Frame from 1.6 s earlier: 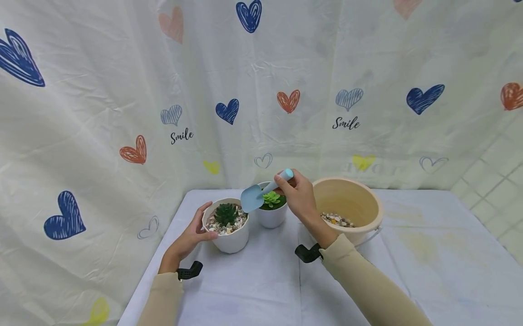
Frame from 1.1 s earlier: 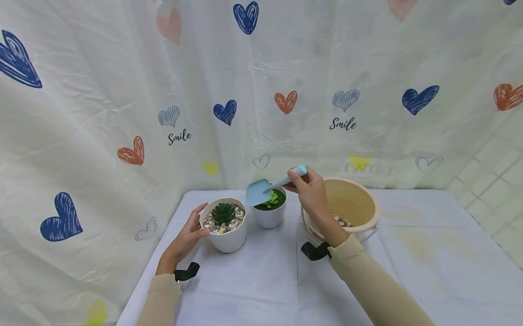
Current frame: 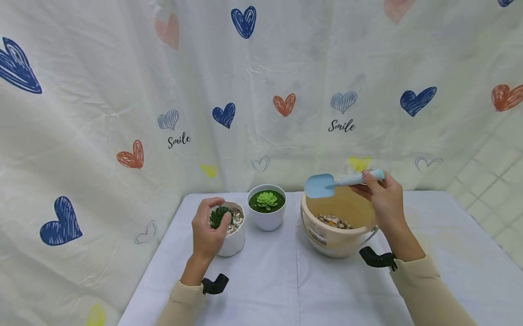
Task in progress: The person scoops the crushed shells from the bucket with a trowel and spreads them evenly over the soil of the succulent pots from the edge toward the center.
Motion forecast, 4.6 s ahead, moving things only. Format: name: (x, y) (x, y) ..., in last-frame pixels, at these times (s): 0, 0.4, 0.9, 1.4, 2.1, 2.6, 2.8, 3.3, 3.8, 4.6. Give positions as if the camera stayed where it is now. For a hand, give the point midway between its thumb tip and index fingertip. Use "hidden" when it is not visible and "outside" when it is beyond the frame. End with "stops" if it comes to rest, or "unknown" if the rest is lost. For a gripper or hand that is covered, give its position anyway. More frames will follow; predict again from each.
light blue trowel: (339, 183) (355, 187) (346, 198) (340, 202) (331, 206) (331, 207) (331, 209) (334, 207) (339, 204) (349, 199)
left hand: (233, 207) (295, 214) (315, 203) stops
right hand: (370, 173) (384, 178) (361, 187) (347, 194) (340, 196) (342, 195) (343, 194) (349, 189) (360, 184) (379, 183)

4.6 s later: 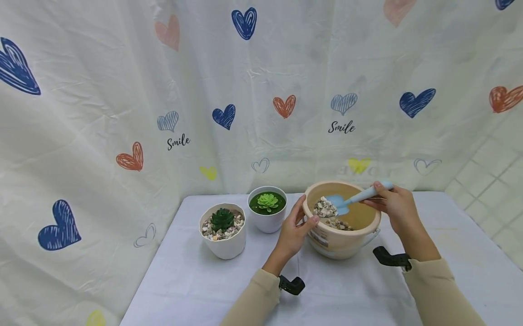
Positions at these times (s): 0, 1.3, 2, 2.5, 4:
light blue trowel: (351, 200) (354, 196) (339, 187) (317, 186) (272, 195)
left hand: (318, 205) (317, 206) (286, 210) (236, 201) (224, 223)
right hand: (380, 184) (389, 183) (371, 172) (346, 172) (297, 179)

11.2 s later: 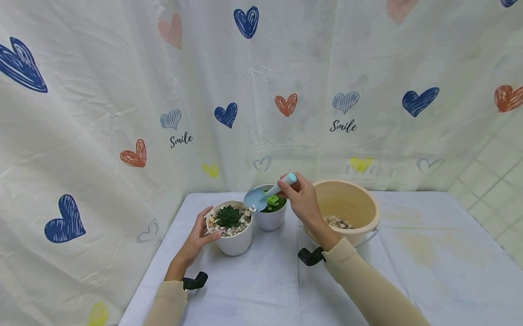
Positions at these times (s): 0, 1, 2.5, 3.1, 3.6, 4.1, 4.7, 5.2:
light blue trowel: (267, 194) (263, 193) (264, 193) (283, 186) (345, 180) (348, 201) (343, 208) (343, 210)
left hand: (222, 219) (220, 217) (223, 219) (219, 217) (255, 211) (311, 212) (320, 207) (320, 207)
right hand: (286, 181) (280, 182) (284, 184) (312, 175) (378, 172) (359, 188) (347, 199) (348, 198)

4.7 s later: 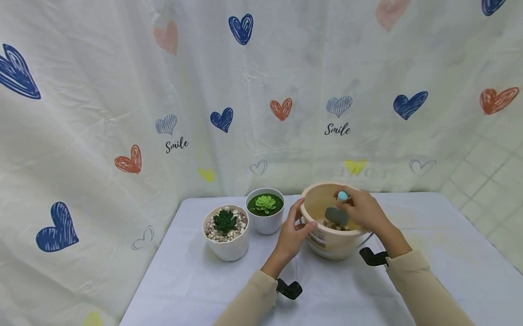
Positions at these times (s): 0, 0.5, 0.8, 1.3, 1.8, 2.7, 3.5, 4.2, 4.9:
light blue trowel: (339, 209) (340, 212) (336, 215) (331, 215) (332, 214) (340, 203) (351, 199) (346, 188) (308, 188)
left hand: (317, 210) (317, 210) (317, 209) (317, 209) (317, 210) (317, 210) (316, 210) (272, 211) (229, 219)
right hand: (343, 201) (344, 200) (341, 201) (338, 199) (344, 196) (370, 185) (385, 185) (381, 174) (338, 175)

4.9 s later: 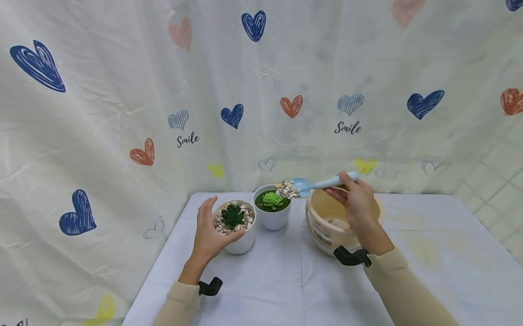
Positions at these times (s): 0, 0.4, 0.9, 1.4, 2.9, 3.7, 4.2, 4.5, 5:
light blue trowel: (315, 186) (298, 189) (287, 190) (280, 191) (276, 197) (274, 200) (275, 200) (276, 198) (274, 195)
right hand: (347, 173) (328, 176) (315, 176) (307, 177) (296, 181) (291, 184) (294, 184) stops

